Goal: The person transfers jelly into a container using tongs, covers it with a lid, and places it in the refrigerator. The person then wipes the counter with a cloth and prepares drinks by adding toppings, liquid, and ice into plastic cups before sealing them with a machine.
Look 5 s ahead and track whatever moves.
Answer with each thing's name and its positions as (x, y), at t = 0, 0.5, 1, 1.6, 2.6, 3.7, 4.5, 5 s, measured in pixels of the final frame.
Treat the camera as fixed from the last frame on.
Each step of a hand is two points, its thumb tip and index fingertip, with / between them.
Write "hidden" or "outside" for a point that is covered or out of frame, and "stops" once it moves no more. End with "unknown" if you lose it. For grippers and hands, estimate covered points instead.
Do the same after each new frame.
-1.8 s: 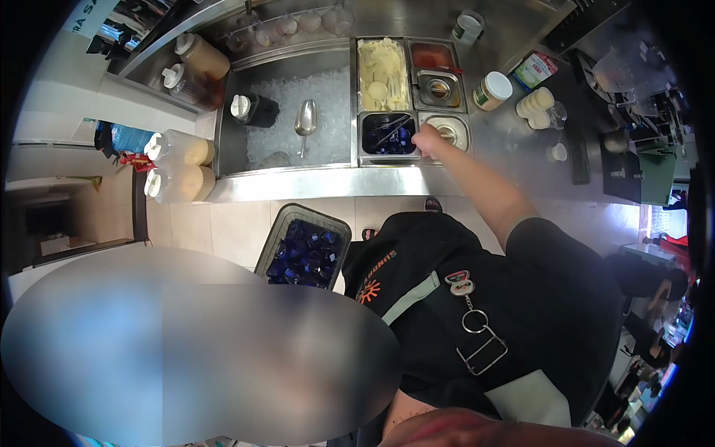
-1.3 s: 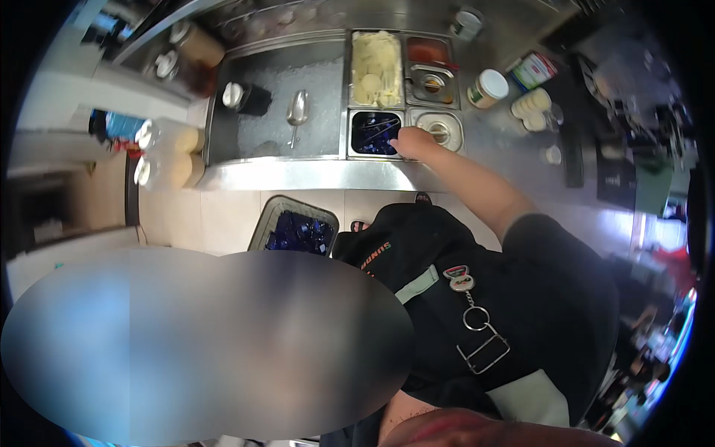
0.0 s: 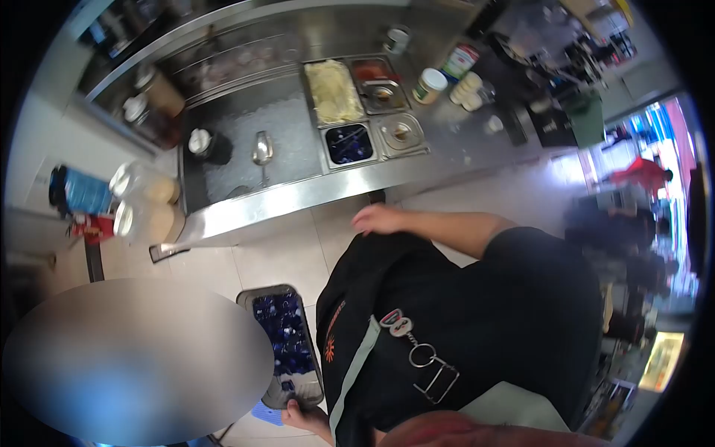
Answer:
gray plastic tub of blue jelly: (284, 344) (397, 138) (476, 122) (476, 121) (484, 115) outside outside outside
gray plastic lid: (512, 125) (512, 125) (519, 148) (507, 140) (476, 122) outside outside outside
left hand: (295, 406)/(294, 399) (356, 149)/(353, 153) (440, 109)/(440, 110) (448, 109)/(443, 121) (451, 118)/(444, 125) outside outside outside
right hand: (359, 228)/(353, 227) (523, 138)/(527, 144) (534, 163)/(532, 165) (536, 142)/(532, 143) (509, 114)/(500, 116) (287, 318)/(286, 313) outside outside

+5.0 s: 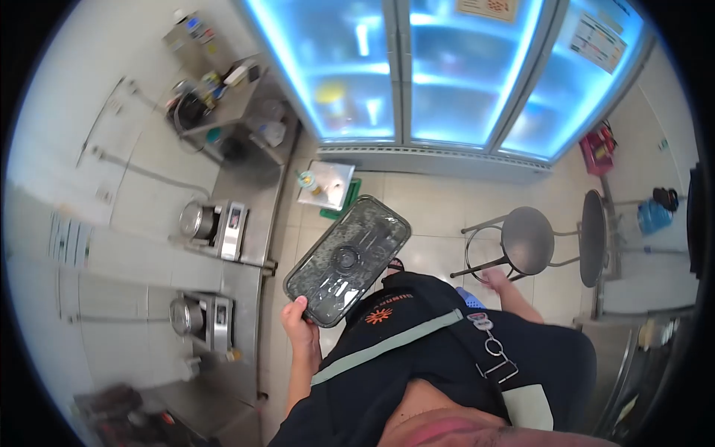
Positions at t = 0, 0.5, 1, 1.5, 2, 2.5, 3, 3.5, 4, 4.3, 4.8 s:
gray plastic tub of blue jelly: (349, 264) (327, 135) (348, 75) (430, 42) (494, 8) (513, 7) outside hidden hidden hidden hidden
gray plastic lid: (347, 259) (325, 129) (348, 70) (432, 35) outside outside outside hidden hidden hidden hidden
glass refrigerator door: (464, 73) (481, 45) (512, 67) (585, 144) (598, 138) (596, 129) (604, 124) (530, 47) (503, 73) stops
left hand: (304, 295)/(309, 306) (282, 164)/(286, 172) (312, 88)/(306, 94) (395, 40)/(393, 45) (472, 2)/(475, 13) (510, 9)/(512, 16) (508, 24)/(499, 15) (439, 150)/(459, 142) (416, 180)/(429, 169) (382, 236)/(395, 234) (407, 332)/(417, 331)
right hand: (483, 271)/(482, 275) (404, 62)/(413, 63) (432, 111)/(438, 107) (515, 182)/(519, 181) (549, 196)/(552, 197) (552, 202)/(557, 201) (544, 195)/(553, 193) (482, 195)/(491, 198) (270, 323)/(268, 324) (315, 336)/(317, 337) (259, 333)/(261, 335)

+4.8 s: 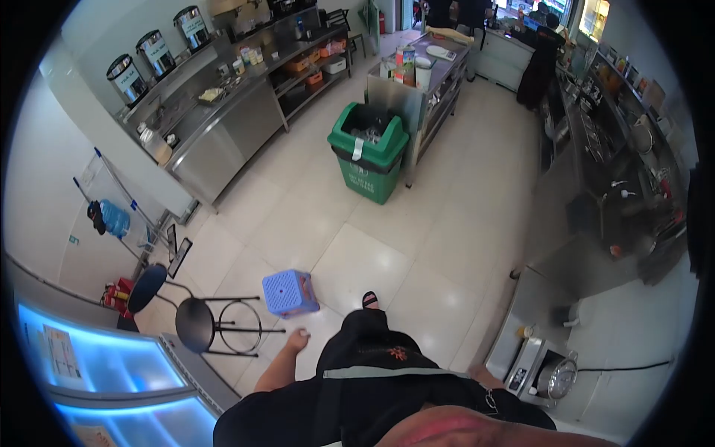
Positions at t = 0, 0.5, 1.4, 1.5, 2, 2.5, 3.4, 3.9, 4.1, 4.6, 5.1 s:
small plastic portion cup: hidden hidden (275, 56) (275, 56) (275, 56) (275, 56) (257, 66) (245, 82) stops
dark green cloth: hidden hidden hidden hidden hidden hidden (287, 49) (254, 66) (254, 66) (267, 59) (268, 60)
left hand: (310, 335)/(304, 328) (318, 257)/(318, 252) (269, 179)/(271, 183) (260, 176)/(263, 180) (224, 127)/(223, 130) (268, 54)/(267, 52) (260, 63)/(256, 64) (248, 78)/(243, 81) stops
right hand: (468, 374)/(469, 370) (460, 296)/(458, 292) (308, 100)/(309, 104) (307, 102)/(308, 106) (298, 83)/(301, 83) (279, 81)/(280, 79) (284, 51)/(285, 50) (246, 70)/(245, 70) (248, 71)/(247, 72) (272, 61)/(268, 60) (267, 64)/(265, 63)

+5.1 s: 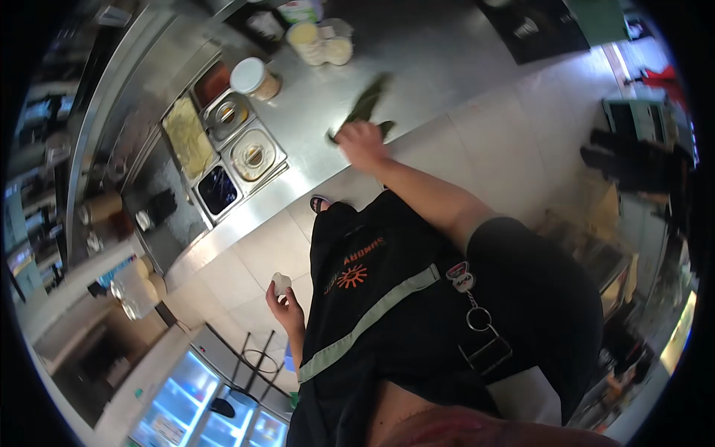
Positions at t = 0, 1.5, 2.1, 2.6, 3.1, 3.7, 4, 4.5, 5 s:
small plastic portion cup: (280, 283) (407, 385) hidden hidden hidden hidden hidden hidden hidden
left hand: (287, 289)/(273, 282) (347, 307)/(351, 297) (352, 325)/(341, 318) (372, 230)/(361, 228) (497, 229)/(491, 226) (508, 155)/(502, 152) (557, 135)/(553, 131) (622, 170)/(618, 167) (622, 211)/(618, 208)
right hand: (353, 141)/(350, 131) (409, 389)/(406, 387) (360, 371)/(361, 364) (408, 356)/(400, 351) (397, 346)/(391, 345) (573, 281)/(569, 277) (576, 248)/(567, 250) (602, 258)/(595, 254) (580, 258)/(576, 257)

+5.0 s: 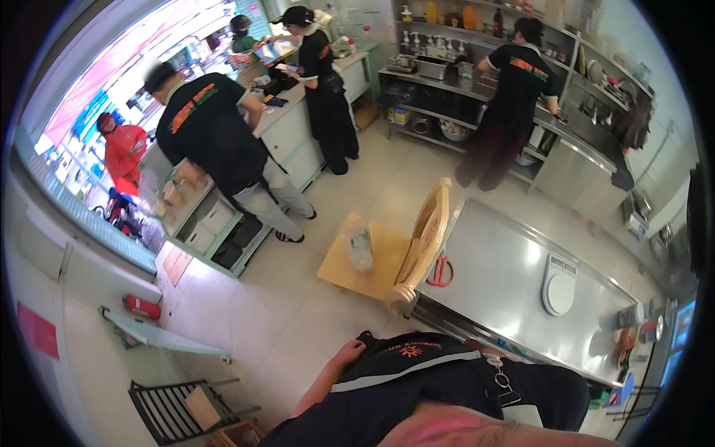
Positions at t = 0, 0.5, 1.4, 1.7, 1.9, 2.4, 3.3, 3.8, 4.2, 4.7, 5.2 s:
red-handled scissors: (442, 267) (442, 267) (442, 267) (442, 267) (446, 268) (455, 260) (455, 255) (457, 255) (460, 255) (468, 258) (465, 260)
left hand: (366, 345)/(365, 343) (381, 294)/(383, 281) (430, 280)/(417, 259) (431, 277)/(419, 257) (457, 292)/(453, 273) (465, 290)/(457, 270) (465, 290)/(464, 267) (463, 291)/(463, 272) (464, 290)/(463, 274) (465, 289)/(465, 274) (492, 280)/(479, 257)
right hand: (460, 349)/(460, 349) (442, 377)/(445, 381) (503, 378)/(505, 379) (516, 389)/(516, 379) (510, 385)/(510, 374) (505, 378)/(506, 368) (500, 387)/(502, 377) (499, 385)/(500, 377) (510, 383)/(512, 373) (539, 292)/(544, 277) (517, 263)/(541, 260)

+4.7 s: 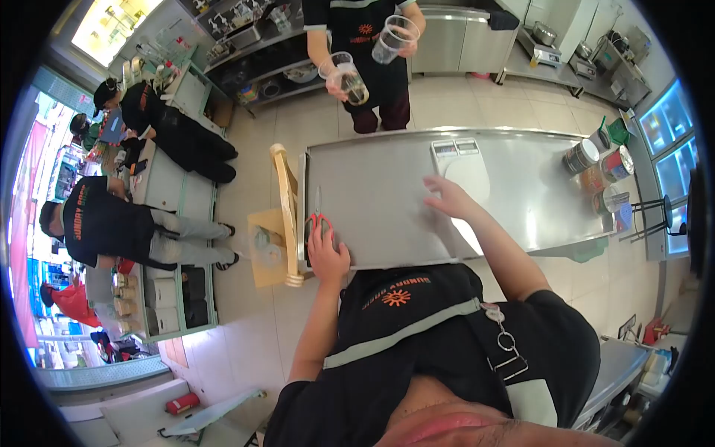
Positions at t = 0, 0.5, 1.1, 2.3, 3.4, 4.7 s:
clear plastic cup with toppings: (344, 78) (344, 78) (380, 175) (607, 429) hidden hidden
empty clear plastic cup: (394, 40) (394, 40) (444, 212) hidden hidden hidden
left hand: (341, 245)/(332, 231) (367, 218)/(342, 202) (367, 191)/(388, 176) (609, 410)/(593, 430) unknown
right hand: (428, 201)/(427, 180) (387, 184)/(419, 160) (460, 225)/(439, 210) outside/(585, 434) unknown

